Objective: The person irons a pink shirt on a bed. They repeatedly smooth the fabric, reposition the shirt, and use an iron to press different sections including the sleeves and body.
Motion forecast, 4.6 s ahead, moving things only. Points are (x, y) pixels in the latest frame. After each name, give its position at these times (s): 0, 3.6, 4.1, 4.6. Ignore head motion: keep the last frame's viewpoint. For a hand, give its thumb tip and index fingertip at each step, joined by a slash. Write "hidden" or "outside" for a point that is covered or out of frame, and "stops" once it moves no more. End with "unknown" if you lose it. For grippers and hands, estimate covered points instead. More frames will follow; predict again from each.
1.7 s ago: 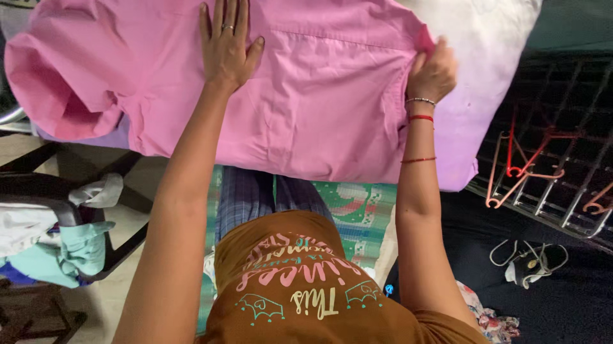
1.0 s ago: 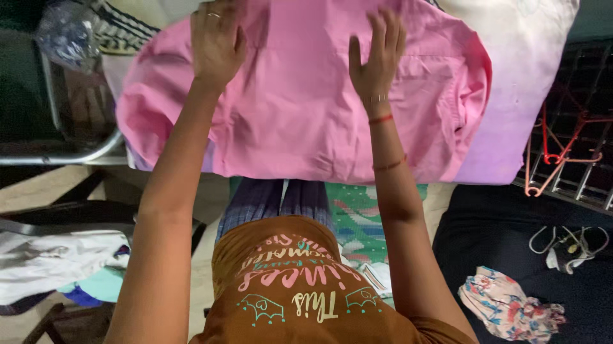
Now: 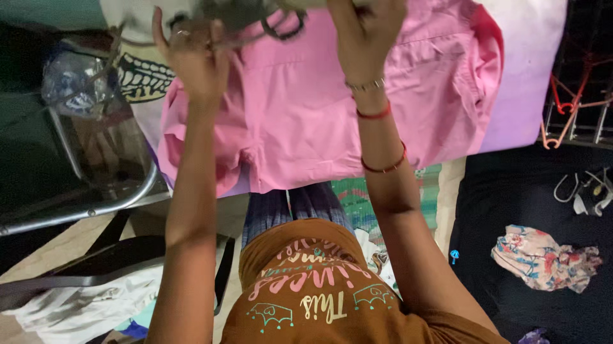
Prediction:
pink shirt: (321, 100) hidden hidden (292, 94)
corded metal iron: (306, 5) (357, 107) (354, 99) (366, 72)
right hand: outside/(352, 19) (357, 109)/(360, 103) (352, 107)/(356, 99) (374, 78)/(377, 71)

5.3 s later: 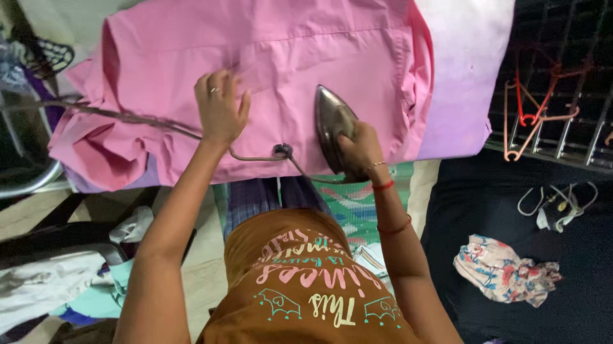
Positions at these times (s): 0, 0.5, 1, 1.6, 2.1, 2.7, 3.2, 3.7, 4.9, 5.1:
pink shirt: (263, 91) (270, 88) (289, 78) (294, 95) (286, 86) (287, 89) (298, 94) (270, 93) (279, 88) (283, 84)
corded metal iron: (339, 129) (330, 127) (281, 134) (342, 127) (309, 117) (312, 115) (254, 136) (299, 106) (283, 129) (280, 104)
left hand: (249, 94)/(237, 78) (228, 187)/(215, 172) (201, 49)/(159, 23) (242, 173)/(239, 161) (242, 76)/(219, 54) (228, 37)/(218, 26) (217, 33)/(211, 39) (203, 28)/(196, 34) (200, 32)/(198, 30) (203, 29)/(199, 29)
right hand: (343, 131)/(344, 125) (333, 125)/(336, 121) (288, 135)/(295, 126) (345, 129)/(345, 122) (317, 115)/(325, 101) (318, 113)/(318, 105) (251, 137)/(256, 117) (303, 107)/(309, 98) (285, 133)/(291, 118) (282, 108)/(288, 95)

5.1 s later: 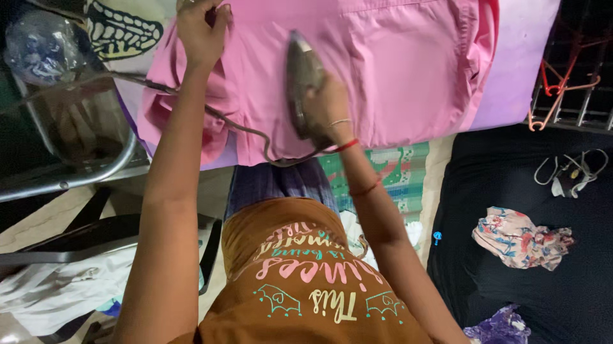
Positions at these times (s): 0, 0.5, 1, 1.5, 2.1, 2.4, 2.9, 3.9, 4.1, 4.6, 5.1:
pink shirt: (335, 67) (342, 76) (342, 76) (342, 76) (342, 76) (342, 76) (342, 76) (342, 76) (342, 76) outside (312, 20)
corded metal iron: (307, 88) (337, 100) (374, 116) (424, 99) (407, 97) (434, 95) (456, 49) outside outside outside outside
left hand: (226, 10)/(221, 10) (266, 31)/(263, 2) (311, 82)/(309, 38) (293, 83)/(290, 38) (317, 69)/(308, 27) (343, 62)/(346, 17) (335, 89)/(322, 81) outside outside (288, 19)/(279, 19) (164, 45)/(157, 52)
right hand: (311, 92)/(315, 78) (342, 101)/(350, 88) (380, 113)/(384, 107) (424, 98)/(423, 99) (398, 100)/(400, 94) (426, 99)/(430, 95) (427, 45)/(428, 49) outside outside outside outside

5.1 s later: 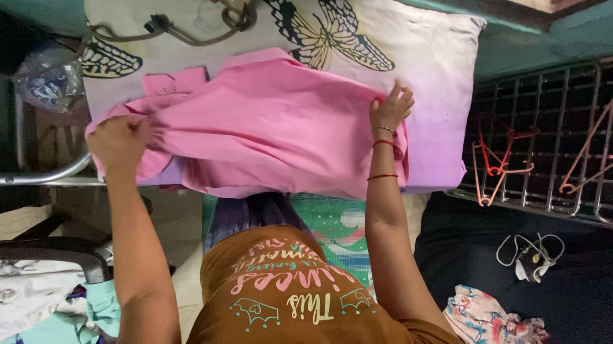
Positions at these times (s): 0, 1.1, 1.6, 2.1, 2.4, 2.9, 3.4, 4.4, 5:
pink shirt: (268, 129) (244, 141) (229, 166) (226, 131) (227, 124) (234, 137) (226, 139) (242, 130) (223, 122)
left hand: (144, 122)/(136, 126) (159, 98)/(158, 105) (164, 159)/(155, 161) (176, 110)/(164, 101) (220, 96)/(211, 90) (253, 128)/(242, 108) (255, 167)/(252, 146) (220, 84)/(218, 84) (261, 128)/(258, 112)
right hand: (378, 100)/(394, 84) (315, 130)/(313, 122) (403, 110)/(400, 108) (318, 91)/(321, 74) (321, 125)/(333, 102) (357, 125)/(354, 118) (366, 128)/(363, 123) (365, 63)/(365, 60) (306, 149)/(307, 134)

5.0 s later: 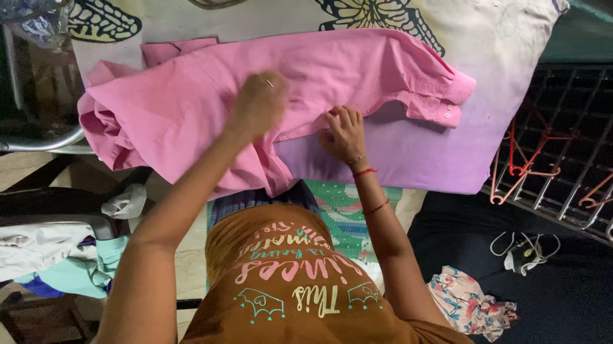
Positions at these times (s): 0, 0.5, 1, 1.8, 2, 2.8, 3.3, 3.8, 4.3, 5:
pink shirt: (235, 100) (214, 121) (207, 112) (207, 112) (207, 112) (207, 112) (211, 120) (210, 118) (214, 114) (224, 102)
corded metal iron: hidden hidden hidden hidden (279, 13) (278, 86) (259, 106) (260, 118) (266, 108) (314, 78)
left hand: (276, 99)/(275, 79) (278, 138)/(272, 90) (270, 123)/(269, 86) (212, 33)/outside (207, 43)/(195, 27) (229, 74)/(218, 48) (213, 56)/(208, 56) (210, 59)/(205, 59) (207, 57)/(201, 60) (267, 43)/(258, 28)
right hand: (324, 127)/(327, 110) (332, 129)/(331, 120) (313, 107)/(318, 92) unknown

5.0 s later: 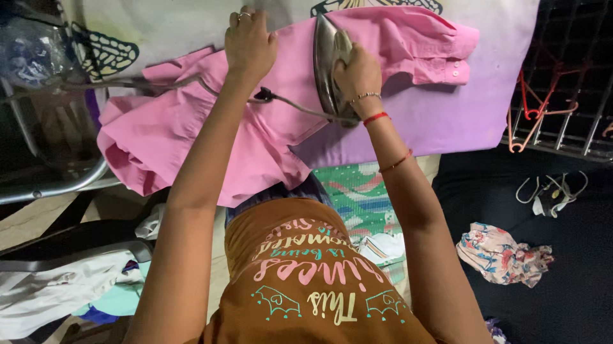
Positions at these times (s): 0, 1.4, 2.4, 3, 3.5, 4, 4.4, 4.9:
pink shirt: (254, 115) (257, 130) (275, 140) (271, 126) (272, 127) (268, 133) (260, 128) (257, 110)
corded metal iron: (335, 65) (351, 55) (325, 107) (334, 117) (330, 99) (304, 106) (303, 86) (344, 59)
left hand: (274, 35)/(261, 20) (302, 135)/(300, 127) (257, 110)/(245, 113) (269, 46)/(257, 34) (249, 54)/(241, 52) (238, 64)/(232, 61) (243, 52)/(234, 47) (258, 38)/(242, 28)
right hand: (341, 60)/(350, 55) (354, 36)/(359, 33) (322, 117)/(328, 111) (336, 125)/(339, 121) (336, 98)/(344, 96) (309, 105)/(315, 102) (310, 83)/(316, 75) (356, 51)/(364, 49)

